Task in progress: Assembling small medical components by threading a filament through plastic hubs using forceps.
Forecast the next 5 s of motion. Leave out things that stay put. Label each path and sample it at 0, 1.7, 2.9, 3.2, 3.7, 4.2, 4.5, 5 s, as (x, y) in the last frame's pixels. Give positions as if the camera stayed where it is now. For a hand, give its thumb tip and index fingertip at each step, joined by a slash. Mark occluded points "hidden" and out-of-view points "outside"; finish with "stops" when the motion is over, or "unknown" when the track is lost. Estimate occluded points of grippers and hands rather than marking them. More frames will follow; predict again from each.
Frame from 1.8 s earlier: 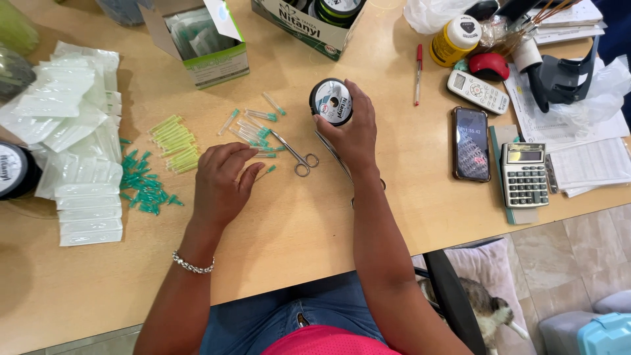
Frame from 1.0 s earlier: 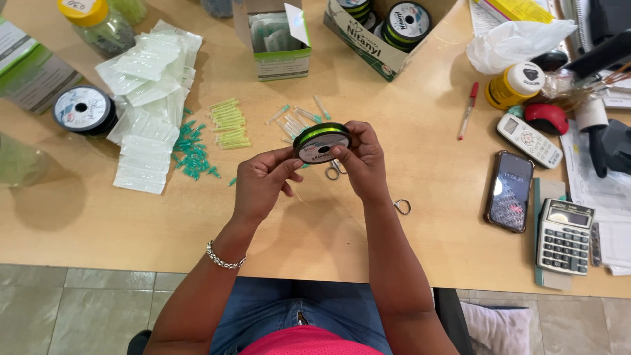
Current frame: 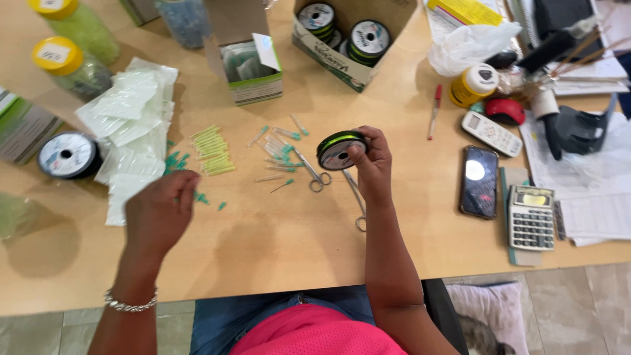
small black spool of Nitanyl filament: (342, 150) (358, 211) (363, 148) stops
small steel scissors: (313, 174) (313, 174) (313, 174) (313, 174) (319, 175) (331, 173) (349, 163) (351, 154)
right hand: (354, 146)/(363, 132) (342, 193)/(341, 192) (357, 126)/(364, 123) (328, 179)/(334, 171) (325, 185)/(330, 176) (338, 189)/(342, 185) (343, 166)/(345, 174) (346, 164)/(350, 165)

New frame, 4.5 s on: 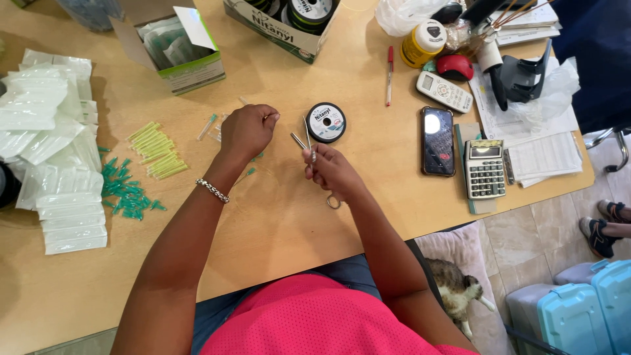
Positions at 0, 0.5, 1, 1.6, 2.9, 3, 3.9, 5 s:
small steel scissors: (310, 146) (310, 136) (369, 153) stops
green plastic needle hub: (250, 172) (250, 172) (250, 172) (250, 172) (207, 142) stops
thin steel needle: (241, 179) (241, 179) (241, 179) (241, 179) (219, 147) (219, 148) (223, 153) (222, 153)
length of thin clear filament: hidden (276, 125) (238, 170) (286, 220) (246, 150) (244, 156) (242, 166) (234, 164)
left hand: (274, 118)/(277, 119) (264, 123)/(270, 123) (233, 168)/(246, 169) (283, 215)/(286, 223) (209, 146)/(209, 142) stops
right hand: (304, 151)/(307, 158) (307, 148)/(311, 148) (368, 163)/(370, 155) (287, 223)/(290, 211) (253, 147)/(255, 146) (248, 156)/(252, 154) (249, 166)/(250, 167) (239, 170)/(241, 152)

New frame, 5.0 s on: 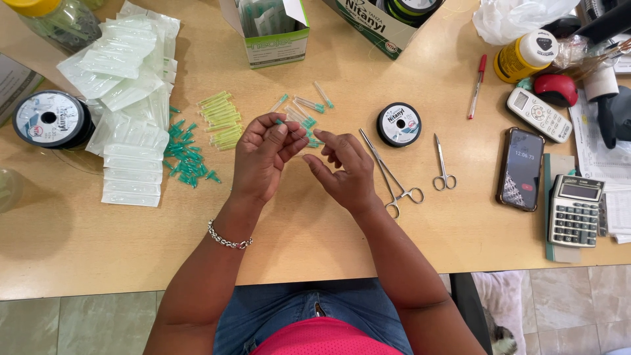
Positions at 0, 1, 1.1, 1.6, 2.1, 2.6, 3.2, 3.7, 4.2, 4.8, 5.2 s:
green plastic needle hub: (279, 121) (278, 119) (285, 124) (322, 158) (324, 160) (303, 139) (318, 153) stops
thin steel needle: (292, 131) (290, 131) (296, 136) (300, 141) (304, 146) (308, 151) hidden hidden hidden hidden hidden
length of thin clear filament: (304, 145) (305, 148) (306, 149) (338, 137) (330, 147) (340, 140) (353, 132) (338, 131) (326, 144) (322, 148) (322, 148)
left hand: (282, 126)/(283, 118) (280, 126)/(271, 106) (288, 129)/(277, 108) (321, 165)/(320, 141) (324, 167)/(323, 158) (300, 144)/(302, 137) (317, 160)/(318, 151) stops
right hand: (308, 153)/(317, 133) (312, 151)/(322, 141) (310, 152)/(324, 141) (350, 132)/(348, 134) (336, 142)/(337, 140) (414, 107)/(413, 107) (366, 119)/(367, 119) (346, 130)/(346, 129) (329, 141)/(330, 139) (322, 146)/(324, 147) (322, 144)/(325, 145)

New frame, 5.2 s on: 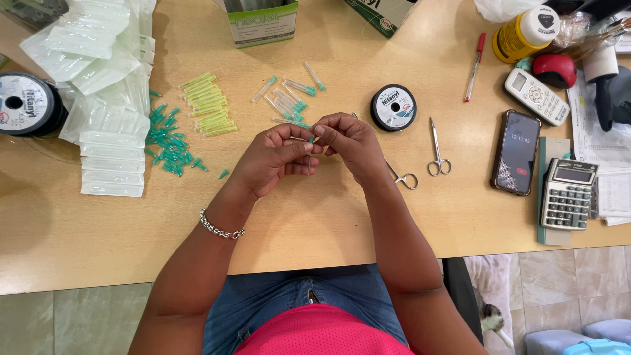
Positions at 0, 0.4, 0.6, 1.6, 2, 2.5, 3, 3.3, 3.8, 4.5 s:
long steel forceps: (390, 170) (390, 170) (390, 170) (377, 169) (374, 177) (374, 174) (259, 174) (253, 139) (261, 132) (258, 133)
green plastic needle hub: (311, 139) (304, 133) (254, 103) (248, 100) (257, 103) (260, 102) (239, 92) (240, 94) (248, 96) (250, 95)
thin steel needle: hidden (304, 150) (265, 119) (265, 99) (274, 104) (278, 100) (253, 88) (254, 88) (262, 91) (267, 91)
left hand: (312, 146)/(312, 138) (301, 138)/(303, 129) (255, 108)/(256, 102) (242, 103)/(237, 99) (254, 107)/(249, 103) (256, 106)/(251, 103) (234, 96)/(227, 96) (237, 95)/(230, 97) (246, 99)/(239, 98) (247, 96)/(251, 98)
right hand: (314, 128)/(316, 129) (316, 127)/(316, 121) (309, 157)/(307, 141) (389, 202)/(399, 180) (394, 209)/(402, 187) (396, 204)/(406, 183) (278, 220)/(283, 196) (273, 204)/(277, 188) (277, 197)/(286, 191) (278, 195)/(288, 189)

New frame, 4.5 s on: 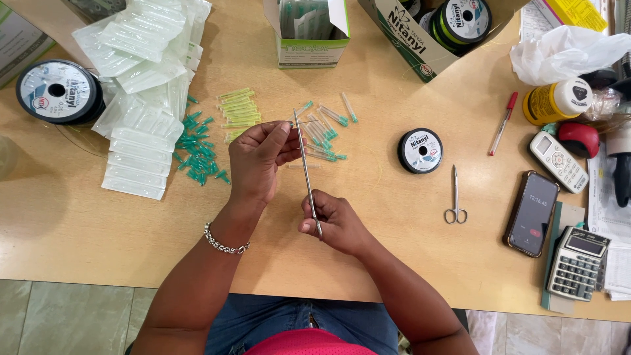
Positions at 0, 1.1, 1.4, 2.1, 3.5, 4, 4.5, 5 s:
long steel forceps: (308, 177) (307, 176) (307, 175) (309, 177) (311, 182) (338, 223) (335, 230) (341, 240)
thin steel needle: (307, 121) (307, 122) (307, 122) (307, 123) (310, 129) (301, 119) (320, 162) (340, 207)
left hand: (288, 125)/(291, 126) (290, 124)/(291, 130) (289, 125)/(291, 129) (290, 126)/(292, 129) (291, 132)/(294, 137) (281, 123)/(290, 125) (303, 142)/(312, 145) (335, 199)/(341, 206)
right hand: (298, 224)/(307, 218) (299, 226)/(308, 219) (298, 227)/(309, 218) (297, 223)/(308, 217) (299, 235)/(312, 225) (343, 272)/(359, 242) (364, 261)/(366, 238) (344, 210)/(350, 202)

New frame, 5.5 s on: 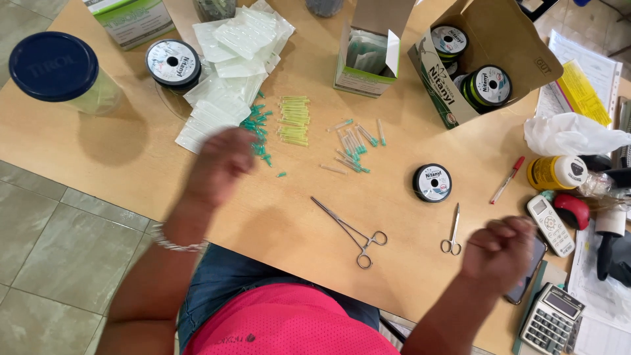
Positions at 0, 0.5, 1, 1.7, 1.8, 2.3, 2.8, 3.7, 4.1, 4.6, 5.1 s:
thin steel needle: hidden hidden hidden hidden hidden (352, 189) (351, 188) (352, 189) (359, 182) (356, 177) (361, 171)
length of thin clear filament: (357, 194) (352, 188) (347, 182) (338, 190) (337, 191) (352, 190) stops
left hand: (243, 147)/(244, 157) (258, 132)/(258, 125) (342, 192)/(347, 188) (332, 196)/(332, 192) (334, 192)/(336, 187) (347, 190)/(348, 187) (350, 194)/(350, 190) stops
right hand: (518, 222)/(526, 225) (462, 178)/(463, 182) (346, 181)/(351, 182) (357, 203)/(360, 181) (366, 201)/(368, 190) (364, 187)/(360, 183) (357, 176)/(351, 177) (358, 181)/(357, 184) stops

